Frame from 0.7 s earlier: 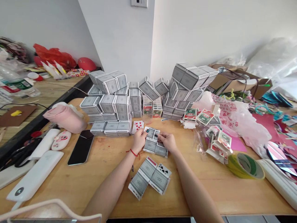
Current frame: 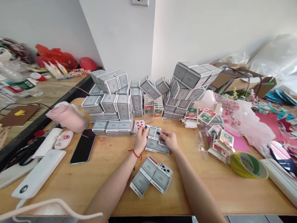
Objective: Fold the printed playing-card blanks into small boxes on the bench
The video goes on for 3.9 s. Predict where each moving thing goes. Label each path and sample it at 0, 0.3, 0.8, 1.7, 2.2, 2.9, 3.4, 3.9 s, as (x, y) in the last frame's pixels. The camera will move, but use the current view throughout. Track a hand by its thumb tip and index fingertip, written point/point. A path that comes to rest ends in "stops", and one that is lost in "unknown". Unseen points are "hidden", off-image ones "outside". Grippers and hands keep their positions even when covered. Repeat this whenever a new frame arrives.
folded grey-backed card assembly: (156, 139) (158, 140) (158, 141) (159, 142) (159, 142) (158, 144) (158, 143) (159, 146)
left hand: (147, 129)/(147, 131) (147, 128)/(150, 130) (151, 134)/(152, 135) (153, 135)/(155, 133) (154, 134)/(154, 135) (154, 134)/(154, 136) (155, 134)/(157, 135) (158, 137)/(159, 138)

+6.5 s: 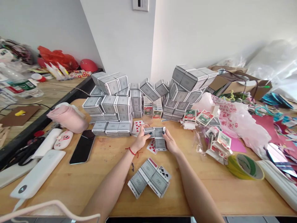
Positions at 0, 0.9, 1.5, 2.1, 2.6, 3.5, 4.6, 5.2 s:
folded grey-backed card assembly: (157, 136) (170, 129) (168, 129) (168, 129) (167, 129) (168, 130) (175, 128) (168, 125)
L-shaped card assembly with spade card: (149, 177) (149, 177) (149, 177) (149, 177) (149, 177) (149, 177) (159, 134) (160, 136)
red hearts playing card: (152, 147) (155, 149) (144, 131) (143, 127) (144, 125) (138, 126) stops
left hand: (149, 135)/(149, 127) (161, 145)/(157, 139) (140, 131)/(141, 127) (139, 131)/(141, 125) (145, 131)/(145, 127) (155, 144)/(158, 143) (149, 136)/(149, 131) (155, 140)/(156, 137)
right hand: (163, 133)/(160, 131) (173, 130)/(171, 127) (172, 130)/(171, 127) (171, 130)/(170, 126) (171, 130)/(170, 127) (171, 130)/(170, 127) (179, 129)/(178, 128) (175, 130)/(179, 134)

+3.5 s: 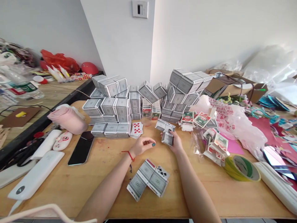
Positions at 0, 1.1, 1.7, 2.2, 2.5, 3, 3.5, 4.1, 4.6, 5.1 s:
folded grey-backed card assembly: (166, 131) (173, 130) (166, 127) (152, 134) (152, 143) (154, 133) (156, 132) (155, 134) stops
L-shaped card assembly with spade card: (148, 178) (157, 136) (157, 137) (152, 140) (152, 140) (152, 140) (152, 140) (153, 139) (155, 142) (155, 143)
left hand: (153, 146)/(156, 144) (147, 138)/(148, 132) (153, 141)/(154, 138) (142, 130)/(141, 125) (147, 132)/(146, 130) (143, 130)/(144, 128) (143, 133)/(143, 128) (146, 134)/(147, 132) stops
right hand: (169, 132)/(168, 129) (177, 131)/(176, 130) (173, 132)/(177, 136) unknown

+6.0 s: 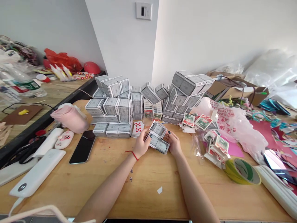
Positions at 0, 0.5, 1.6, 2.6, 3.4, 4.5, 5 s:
folded grey-backed card assembly: (159, 134) (115, 122) (115, 133) (116, 144) stops
L-shaped card assembly with spade card: (157, 142) (104, 118) (106, 130) (107, 152) stops
red hearts playing card: (138, 128) (138, 128) (138, 128) (138, 128) (160, 131) (156, 132) (157, 138)
red hearts playing card: hidden hidden hidden hidden (138, 128) (151, 135) (152, 136)
left hand: (151, 137)/(149, 129) (114, 127)/(109, 122) (104, 137)/(102, 136) (128, 155)/(128, 160) (142, 141)/(144, 132) (149, 138)/(154, 138) (152, 136)/(152, 129)
right hand: (169, 134)/(166, 135) (168, 135)/(167, 135) (169, 134)/(167, 135) (147, 137)/(146, 134) (165, 135)/(165, 134) (160, 133)/(160, 132) (160, 139)/(160, 138)

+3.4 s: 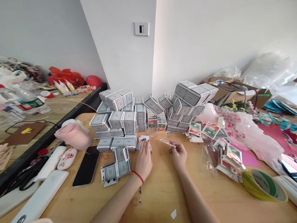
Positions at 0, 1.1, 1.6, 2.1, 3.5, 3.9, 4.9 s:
red hearts playing card: (167, 142) (163, 143) (165, 150) (165, 151) (164, 148) (164, 149) (164, 151)
red hearts playing card: (144, 140) (159, 147) (159, 148) (159, 152) stops
left hand: (149, 154)/(151, 144) (157, 151)/(162, 150) (160, 148)/(159, 140) (160, 149)/(161, 150) stops
right hand: (173, 146)/(172, 145) (168, 145)/(167, 142) (168, 152)/(168, 150) (167, 151)/(167, 148) (168, 149)/(167, 148) (167, 150)/(166, 148) (167, 153)/(165, 148)

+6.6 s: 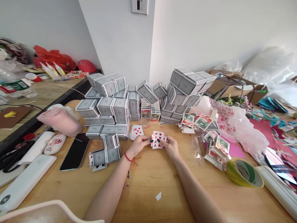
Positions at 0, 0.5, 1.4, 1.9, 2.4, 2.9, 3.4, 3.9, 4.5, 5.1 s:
red hearts playing card: (153, 140) (153, 141) (157, 141) (159, 140) (159, 141) (160, 141) hidden hidden hidden hidden
left hand: (153, 141)/(156, 139) (155, 142)/(154, 141) (151, 138)/(150, 144) (149, 136)/(149, 141) (152, 140)/(153, 142) (150, 137)/(150, 142) (152, 139)/(152, 143) (151, 138)/(153, 139) (150, 137)/(152, 133) (150, 139)/(153, 135)
right hand: (159, 141)/(161, 140) (159, 142)/(160, 142) (156, 144)/(159, 142) (159, 141)/(155, 139) (159, 144)/(157, 140) (161, 138)/(155, 137) (159, 139)/(154, 139) (159, 139)/(157, 145) (159, 139)/(159, 133) (159, 140)/(157, 135)

